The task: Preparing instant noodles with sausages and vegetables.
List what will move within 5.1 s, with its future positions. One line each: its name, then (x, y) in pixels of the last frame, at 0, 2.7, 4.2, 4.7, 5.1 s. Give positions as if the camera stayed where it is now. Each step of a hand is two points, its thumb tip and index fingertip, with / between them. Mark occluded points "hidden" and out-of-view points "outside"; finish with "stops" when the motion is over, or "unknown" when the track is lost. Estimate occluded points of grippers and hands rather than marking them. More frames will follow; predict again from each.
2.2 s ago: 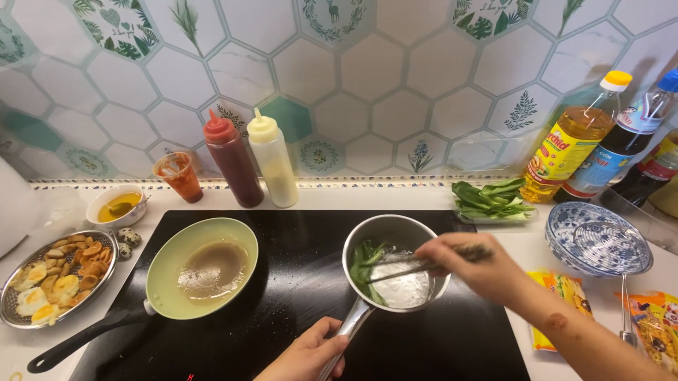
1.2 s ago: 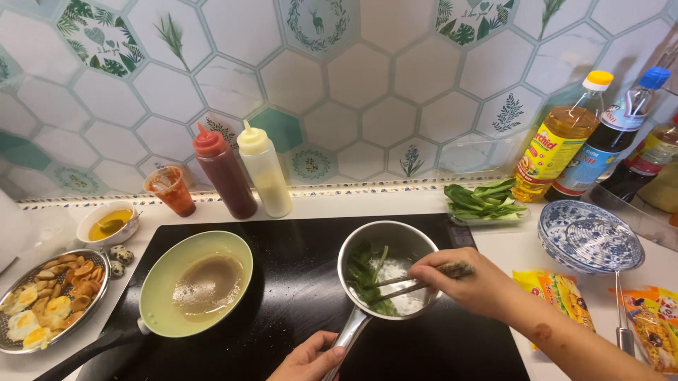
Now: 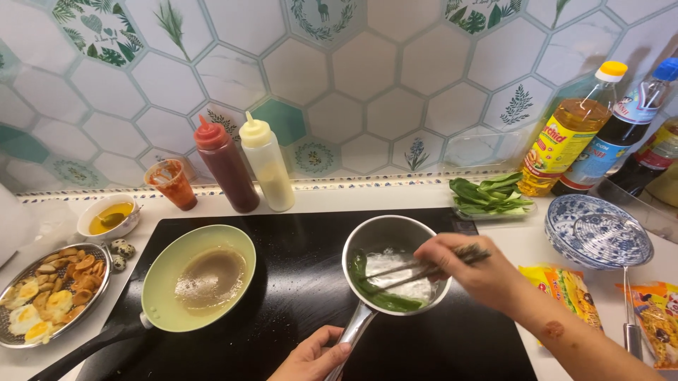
pair of dark patterned chopsticks: (426, 269) (420, 272) (424, 283) (437, 272) (429, 269)
left hand: (347, 348)/(352, 339) (347, 349)/(343, 337) (340, 339)/(331, 327) stops
right hand: (431, 248)/(419, 258) (420, 262)/(421, 267) (420, 278)/(418, 281) (435, 264)/(433, 265) (428, 263)/(425, 260)

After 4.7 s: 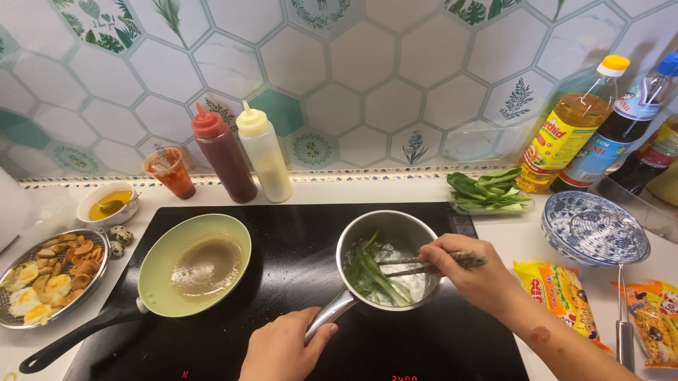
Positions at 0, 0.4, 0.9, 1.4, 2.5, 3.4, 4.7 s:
pair of dark patterned chopsticks: (429, 264) (421, 260) (426, 258) (430, 265) (446, 241) (433, 254) (427, 271)
right hand: (427, 255)/(425, 257) (420, 254)/(417, 252) (429, 235)/(421, 249) (433, 249)/(426, 260) (441, 222)/(433, 238) (432, 242)/(425, 249) (427, 255)/(419, 261)

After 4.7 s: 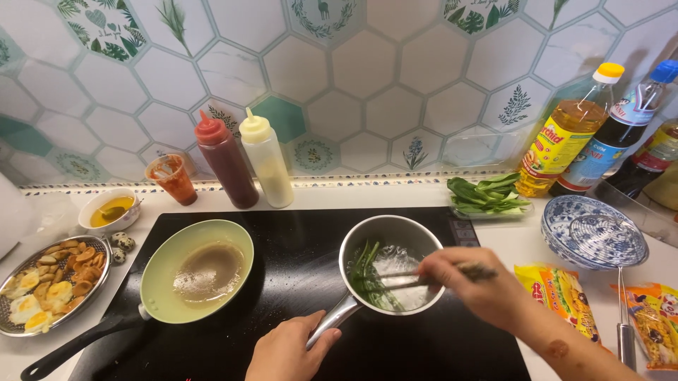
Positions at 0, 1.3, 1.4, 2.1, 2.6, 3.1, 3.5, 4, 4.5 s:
pair of dark patterned chopsticks: (432, 276) (437, 263) (449, 259) (423, 281) (425, 267) (426, 279) (438, 269) (424, 283) (422, 272)
left hand: (334, 332)/(323, 311) (336, 334)/(324, 314) (335, 335)/(323, 313) (337, 336)/(323, 313) (338, 334)/(326, 312) (337, 334)/(331, 330) (336, 335)/(328, 316) (337, 335)/(329, 318) (338, 335)/(323, 314)
right hand: (433, 260)/(424, 266) (444, 244)/(434, 256) (449, 237)/(442, 249) (423, 270)/(417, 270) (426, 256)/(420, 260) (431, 270)/(425, 274) (440, 248)/(440, 260) (423, 269)/(420, 271) (421, 262)/(415, 264)

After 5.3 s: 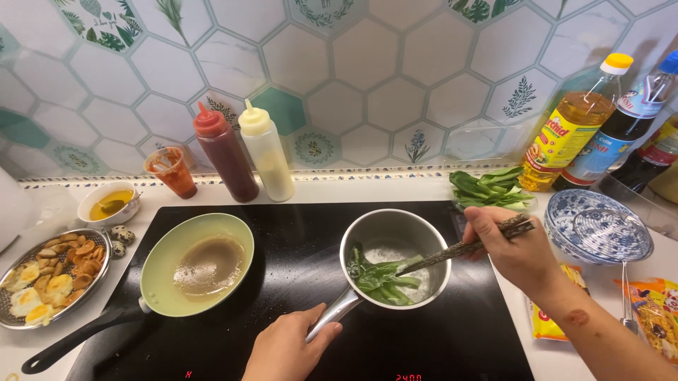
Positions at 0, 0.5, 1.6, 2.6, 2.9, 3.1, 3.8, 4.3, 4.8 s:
pair of dark patterned chopsticks: (464, 249) (442, 265) (454, 273) (438, 264) (454, 275) (452, 269) (430, 276) (439, 266) (428, 280)
blanched leafy greens: (381, 277) (378, 279) (371, 273) (375, 272) (376, 275) (370, 270) (371, 271) (376, 274) (370, 271)
right hand: (476, 216)/(464, 227) (439, 277)/(435, 265) (455, 251)/(452, 271) (441, 258)/(433, 259) (449, 251)/(453, 258) (453, 252)/(447, 265) (442, 266)/(433, 268) (447, 257)/(438, 255) (429, 278)/(423, 273)

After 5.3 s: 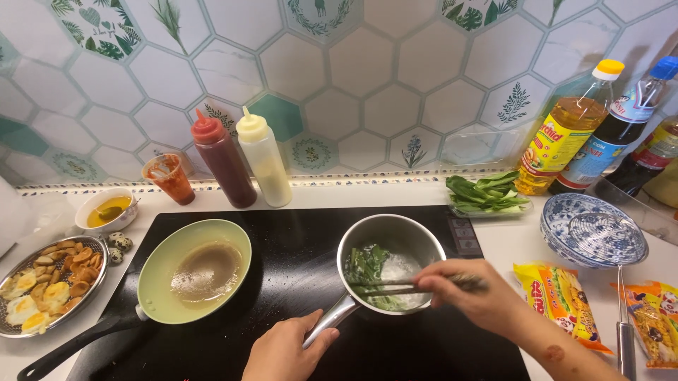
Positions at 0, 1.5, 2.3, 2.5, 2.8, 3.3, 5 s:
pair of dark patterned chopsticks: (420, 286) (427, 271) (436, 274) (427, 280) (446, 260) (440, 259) (484, 184)
left hand: (334, 333)/(320, 311) (332, 334)/(317, 313) (332, 334)/(316, 313) (330, 332)/(315, 312) (331, 332)/(316, 311) (330, 332)/(318, 310) (503, 193)/(521, 210)
right hand: (430, 276)/(421, 280) (426, 266)/(417, 262) (451, 265)/(436, 267) (443, 269)/(427, 273) (459, 245)/(446, 253) (450, 249)/(442, 255) outside

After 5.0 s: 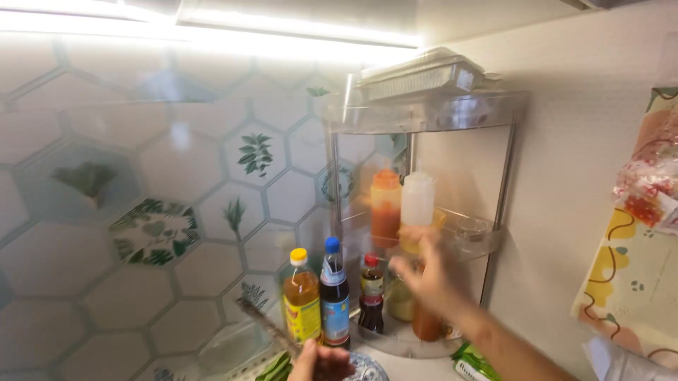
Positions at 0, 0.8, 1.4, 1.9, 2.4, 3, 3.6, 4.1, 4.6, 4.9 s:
pair of dark patterned chopsticks: (288, 343) (286, 275) outside outside (138, 378) (146, 372) outside outside outside outside
clear squeeze bottle of yellow oil: (416, 210) (281, 312) outside outside outside outside (194, 370) stops
left hand: (308, 343)/(328, 355) (285, 251)/(299, 262) (142, 375)/(148, 369) outside/(154, 372) (165, 364)/(159, 352) (172, 360)/(160, 355) (97, 362)/(125, 372) outside outside outside

